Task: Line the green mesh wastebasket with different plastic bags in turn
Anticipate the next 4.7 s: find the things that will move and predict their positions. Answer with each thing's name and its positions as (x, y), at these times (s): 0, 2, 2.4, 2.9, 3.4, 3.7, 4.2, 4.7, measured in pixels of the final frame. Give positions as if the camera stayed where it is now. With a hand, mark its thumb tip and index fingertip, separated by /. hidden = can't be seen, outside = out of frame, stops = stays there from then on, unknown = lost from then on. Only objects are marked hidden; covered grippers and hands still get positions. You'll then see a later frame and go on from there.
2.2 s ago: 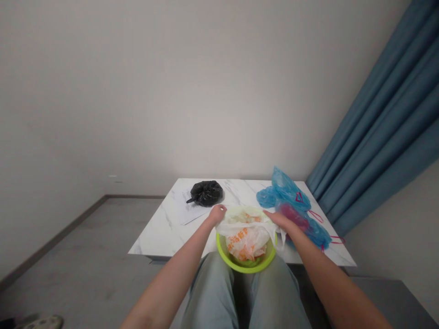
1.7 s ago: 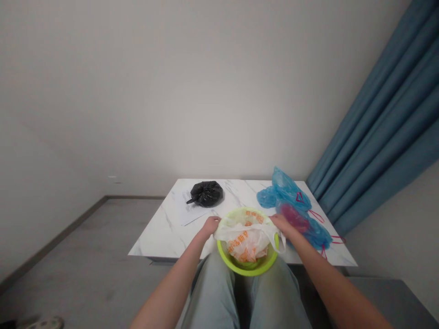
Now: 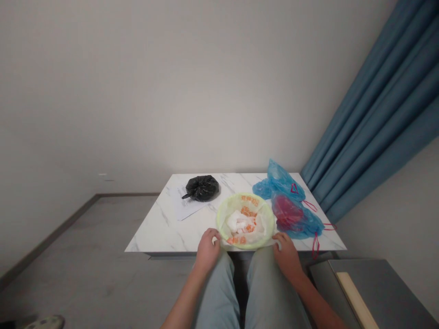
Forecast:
left hand: (218, 240)/(220, 238) (220, 198)/(220, 199) (214, 196)/(214, 197) (221, 230)/(222, 232) (221, 226)/(218, 229) (223, 228)/(219, 229) (211, 210)/(206, 208) (232, 190)/(231, 193)
right hand: (277, 243)/(272, 239) (275, 213)/(276, 220) (278, 200)/(277, 210) unknown

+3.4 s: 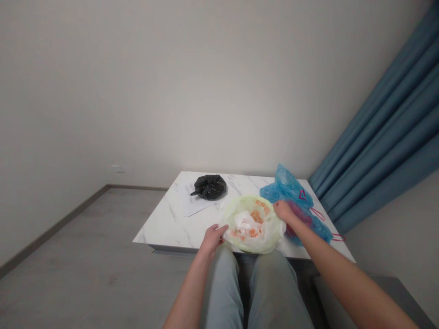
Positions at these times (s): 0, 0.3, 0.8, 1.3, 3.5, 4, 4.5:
left hand: (229, 225)/(225, 228) (231, 228)/(227, 229) (221, 209)/(215, 206) (241, 191)/(240, 194) (218, 236)/(219, 235) (232, 244)/(232, 246) (233, 243)/(233, 244)
right hand: (273, 204)/(272, 207) (275, 204)/(274, 206) (290, 204)/(283, 210) (286, 249)/(283, 247) (287, 203)/(284, 204) unknown

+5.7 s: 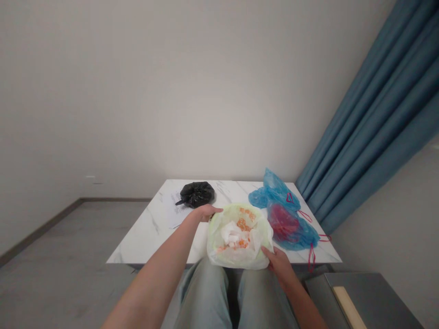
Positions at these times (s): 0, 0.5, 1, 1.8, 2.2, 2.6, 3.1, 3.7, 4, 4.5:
white plastic bag with orange print: (239, 237) (237, 233) (241, 233) (239, 227) (243, 229) (240, 230) (241, 238) (244, 240) (247, 244) (248, 241)
left hand: (227, 212)/(222, 216) (222, 211)/(218, 208) (225, 196)/(224, 202) (215, 194)/(218, 199) (206, 202)/(205, 212) (202, 205)/(206, 202) (230, 211)/(233, 213) (248, 224)/(250, 227) (249, 229)/(249, 230) (250, 224)/(248, 218)
right hand: (261, 246)/(261, 247) (263, 243)/(267, 254) (283, 226)/(277, 225) (262, 229)/(268, 212) (288, 217)/(283, 219) (287, 209)/(280, 212) (263, 204)/(260, 206) (246, 220)/(240, 222) (246, 223)/(241, 230) (249, 220)/(248, 232)

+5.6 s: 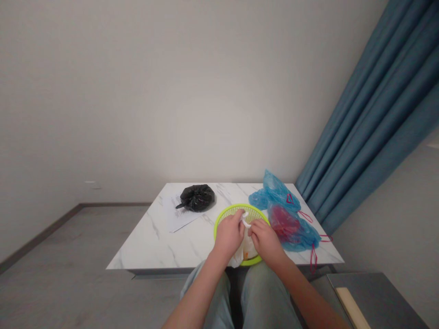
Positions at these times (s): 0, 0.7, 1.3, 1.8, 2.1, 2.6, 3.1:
white plastic bag with orange print: (244, 244) (239, 246) (241, 238) (244, 238) (248, 240) (220, 184) (166, 216)
left hand: (241, 223)/(245, 214) (244, 236)/(246, 241) (222, 217)/(221, 213) (254, 239)/(249, 232) (243, 227)/(242, 222) (179, 155)/(173, 150) (156, 208)/(147, 203)
right hand: (254, 233)/(249, 237) (249, 240)/(249, 243) (275, 238)/(274, 246) (252, 251)/(248, 237) (257, 263)/(256, 242) (308, 315)/(301, 299) (310, 311)/(302, 299)

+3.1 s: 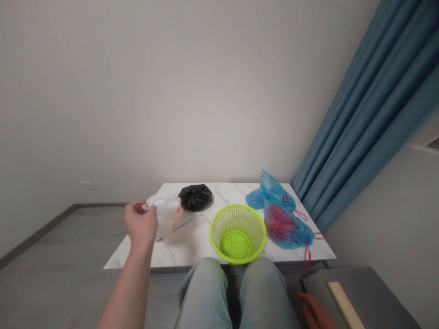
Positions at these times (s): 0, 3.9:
white plastic bag with orange print: (165, 216) (172, 236)
blue plastic bag with red drawstring: (276, 192) (261, 238)
left hand: (155, 207)/(145, 202) (217, 233)/(211, 231)
right hand: (303, 305)/(296, 294) (277, 233)/(278, 229)

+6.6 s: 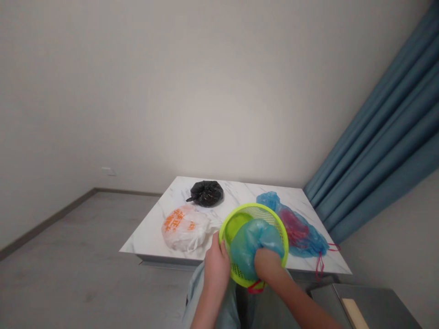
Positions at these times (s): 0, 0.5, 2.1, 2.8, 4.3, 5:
green mesh wastebasket: (254, 245) (259, 251) (265, 265) (266, 264) (259, 232) (259, 232)
blue plastic bag with red drawstring: (255, 247) (252, 256) (254, 252) (254, 252) (284, 262) (287, 243)
left hand: (223, 242)/(225, 233) (235, 251)/(234, 242) (235, 258)/(235, 247) (236, 257)/(237, 248) (279, 267)/(286, 242) (241, 244)/(246, 219)
right hand: (251, 264)/(255, 266) (236, 264)/(231, 267) (232, 257)/(231, 258) (249, 221)/(245, 230) (292, 256)/(290, 233) (326, 253)/(326, 248)

